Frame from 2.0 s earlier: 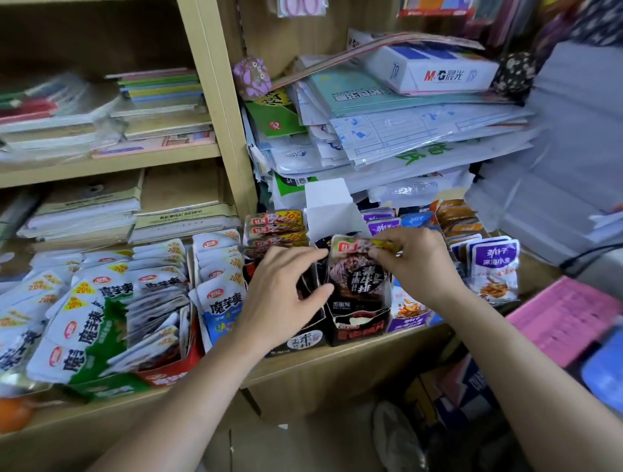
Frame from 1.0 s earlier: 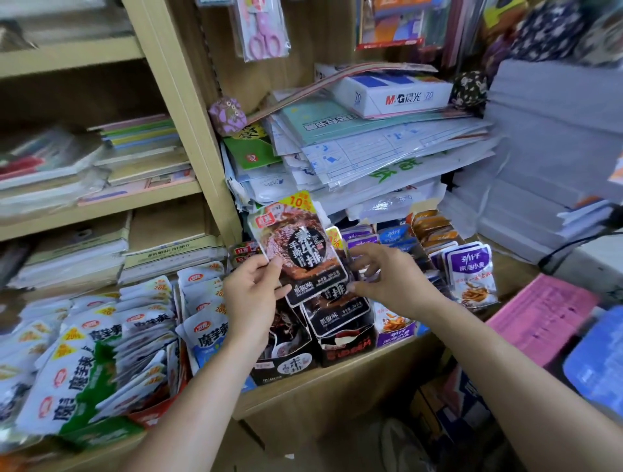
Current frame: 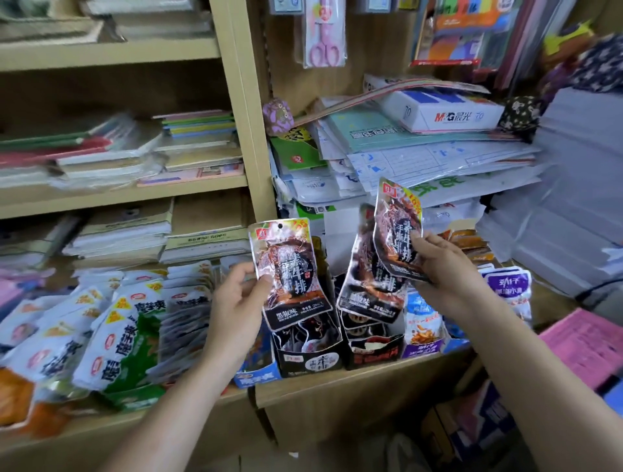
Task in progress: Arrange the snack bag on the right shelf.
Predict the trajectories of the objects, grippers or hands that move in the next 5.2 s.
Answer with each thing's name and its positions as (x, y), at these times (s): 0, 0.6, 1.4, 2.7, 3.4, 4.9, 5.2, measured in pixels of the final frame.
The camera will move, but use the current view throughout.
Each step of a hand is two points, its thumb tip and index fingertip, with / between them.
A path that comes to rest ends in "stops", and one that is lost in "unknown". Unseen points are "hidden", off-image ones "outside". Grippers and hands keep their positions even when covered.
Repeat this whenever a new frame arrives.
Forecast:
brown vegetarian steak snack packet: (289, 272) (292, 291) (241, 224) (179, 215) (179, 214) (192, 214) (175, 214)
bunch of brown vegetarian steak snack packets: (387, 248) (331, 279) (264, 287) (222, 263) (220, 267) (227, 271) (214, 270)
black lotus root snack packet: hidden hidden hidden (298, 318) (348, 295) (344, 311) (327, 312)
left hand: (270, 272)/(271, 267) (335, 302)/(308, 269) (261, 276)/(252, 256) (220, 256)/(199, 243) (217, 258)/(201, 248) (228, 261)/(210, 249) (212, 257)/(194, 247)
right hand: (409, 234)/(416, 246) (353, 266)/(342, 264) (326, 290)/(322, 260) (301, 313)/(316, 290) (301, 311)/(304, 296) (359, 280)/(369, 256) (273, 324)/(285, 289)

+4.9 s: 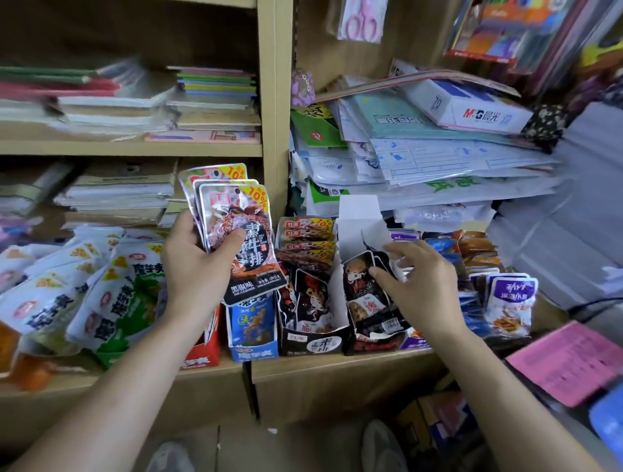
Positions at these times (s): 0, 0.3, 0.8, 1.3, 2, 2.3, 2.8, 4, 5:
brown vegetarian steak snack packet: (211, 175) (194, 172) (191, 172) (199, 174) (201, 174) (204, 172) (245, 183) (228, 177) (240, 168)
bunch of brown vegetarian steak snack packets: (241, 240) (228, 238) (224, 239) (230, 242) (230, 244) (235, 242) (264, 254) (254, 242) (267, 233)
bunch of black lotus root snack packets: (310, 300) (310, 300) (289, 291) (290, 292) (289, 294) (303, 277) (421, 206) (360, 273) (364, 299)
left hand: (243, 230)/(226, 216) (228, 224)/(210, 211) (223, 226)/(204, 211) (229, 230)/(210, 217) (231, 232)/(211, 213) (236, 228)/(217, 216) (267, 245)/(252, 225) (255, 234)/(238, 219) (267, 225)/(246, 198)
right hand: (374, 268)/(386, 245) (283, 301)/(296, 268) (268, 308)/(284, 283) (273, 312)/(279, 278) (292, 314)/(290, 291) (312, 287)/(311, 262) (422, 220)/(435, 208) (347, 266)/(356, 236) (310, 294)/(316, 276)

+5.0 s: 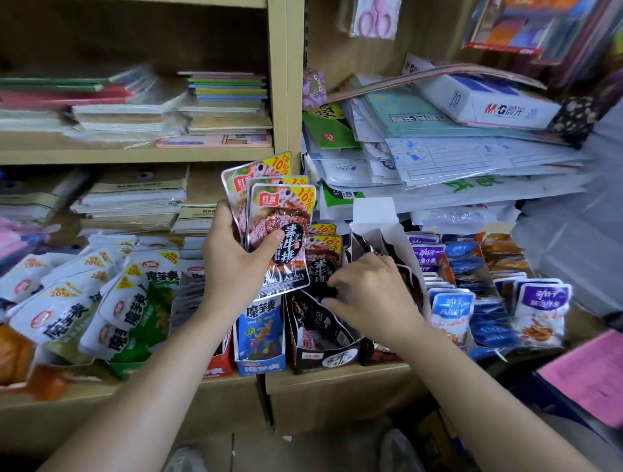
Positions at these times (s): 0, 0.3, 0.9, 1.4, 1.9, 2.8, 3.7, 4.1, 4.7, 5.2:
brown vegetarian steak snack packet: (251, 173) (245, 171) (233, 168) (228, 170) (223, 170) (236, 175) (233, 174) (233, 173) (226, 168) (229, 170)
bunch of brown vegetarian steak snack packets: (279, 239) (274, 238) (270, 236) (266, 237) (263, 236) (272, 244) (267, 240) (265, 237) (258, 230) (261, 234)
black lotus root snack packet: (321, 316) (318, 309) (436, 209) (380, 246) (367, 240) stops
black and white lotus root snack packet: hidden hidden (319, 315) (319, 315) (308, 319) (393, 243) (390, 248) (397, 256) stops
left hand: (280, 231)/(258, 204) (275, 229)/(251, 209) (270, 226)/(246, 208) (267, 226)/(241, 207) (263, 227)/(237, 207) (272, 236)/(248, 210) (267, 232)/(245, 211) (266, 231)/(243, 214) (257, 225)/(233, 211) (261, 225)/(237, 210)
right hand: (325, 302)/(331, 283) (335, 301)/(333, 305) (461, 216)/(455, 217) (365, 267)/(369, 247) (282, 352)/(292, 294) (418, 255)/(403, 241) (374, 274)/(370, 252) (338, 327)/(312, 301) (338, 334)/(302, 303) (336, 295)/(323, 302)

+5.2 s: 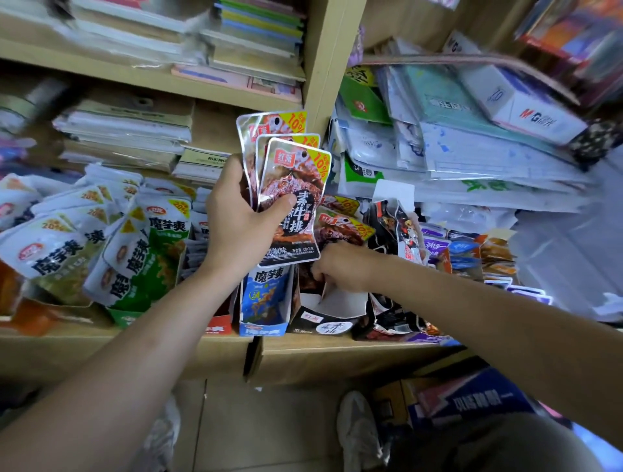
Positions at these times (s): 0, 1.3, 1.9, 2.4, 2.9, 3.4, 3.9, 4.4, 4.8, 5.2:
brown vegetarian steak snack packet: (270, 126) (331, 162) hidden hidden hidden hidden hidden hidden hidden hidden
bunch of brown vegetarian steak snack packets: (291, 202) (332, 237) (349, 287) (343, 282) (358, 281) hidden hidden hidden hidden hidden
black cardboard snack display box: (326, 317) (326, 317) (338, 343) (326, 324) (326, 299) stops
blue and white fish snack packets: (446, 315) (446, 315) (446, 315) (446, 315) (446, 315) (446, 315) (452, 311) (457, 317) (460, 326) (458, 321)
left hand: (292, 193)/(270, 171) (334, 231)/(317, 202) (349, 319)/(343, 240) (315, 333)/(323, 272) (393, 345)/(419, 310) (384, 332)/(380, 308) (455, 323)/(469, 277) (435, 309)/(435, 270) (459, 301)/(471, 288) (448, 300)/(450, 300)
right hand: (342, 272)/(327, 277) (401, 239)/(403, 236) (381, 312)/(384, 279) (351, 387)/(352, 328) (404, 354)/(418, 312) (477, 312)/(483, 281) (464, 316)/(460, 281) (469, 325)/(478, 317) (472, 337)/(473, 321) (479, 334)/(483, 328)

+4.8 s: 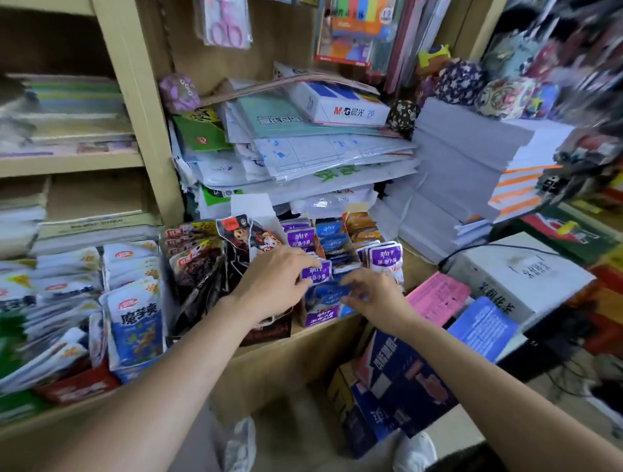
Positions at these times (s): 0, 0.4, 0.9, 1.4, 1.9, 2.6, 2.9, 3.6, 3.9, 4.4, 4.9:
blue and white fish snack packets: (328, 294) (327, 290) (332, 295) (379, 248) (414, 242) (408, 241) (379, 249) (371, 249) (358, 259) (354, 263) (351, 265)
purple and white fish snack packet: (386, 263) (386, 263) (386, 263) (386, 263) (386, 263) (386, 263) (386, 263) (386, 263) (386, 263) (399, 271) (410, 277)
left hand: (313, 273)/(322, 259) (315, 277)/(319, 276) (299, 290)/(327, 286) (307, 278)/(322, 260) (350, 277)/(350, 267) (341, 275)/(338, 244) (320, 244)/(333, 243) (306, 235)/(327, 227) (311, 238)/(333, 231) (346, 266)/(340, 257) (360, 274)/(351, 254)
right hand: (343, 299)/(339, 285) (349, 295)/(348, 289) (332, 301)/(328, 279) (394, 245)/(388, 242) (425, 242)/(426, 236) (419, 244)/(419, 237) (390, 254)/(387, 242) (384, 251)/(383, 235) (366, 262)/(359, 251) (354, 282)/(359, 251) (418, 268)/(416, 261)

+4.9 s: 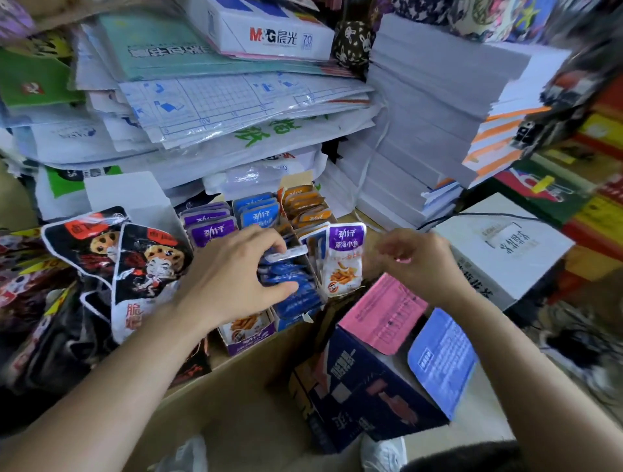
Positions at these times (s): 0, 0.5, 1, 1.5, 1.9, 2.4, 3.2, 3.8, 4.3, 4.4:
purple and white fish snack packet: (371, 274) (379, 271) (384, 234) (366, 197) (339, 211) (257, 305) (227, 336) (235, 327) (243, 313) (243, 313)
purple and white fish snack packet: (344, 259) (344, 259) (344, 259) (344, 259) (344, 259) (344, 259) (344, 259) (344, 259) (351, 270) (358, 281)
left hand: (297, 282)/(286, 253) (302, 277)/(292, 247) (302, 280)/(293, 248) (291, 260)/(283, 258) (257, 235)/(263, 232) (205, 227)/(217, 216) (183, 297)/(219, 276) (250, 288)/(258, 248) (243, 285)/(239, 279) (238, 291)/(235, 283)
right hand: (378, 259)/(375, 250) (383, 280)/(370, 276) (406, 232)/(401, 234) (374, 220)/(375, 205) (360, 223)/(361, 211) (288, 280)/(283, 252) (252, 322)/(240, 306) (244, 319)/(251, 263) (349, 275)/(345, 247) (360, 289)/(356, 270)

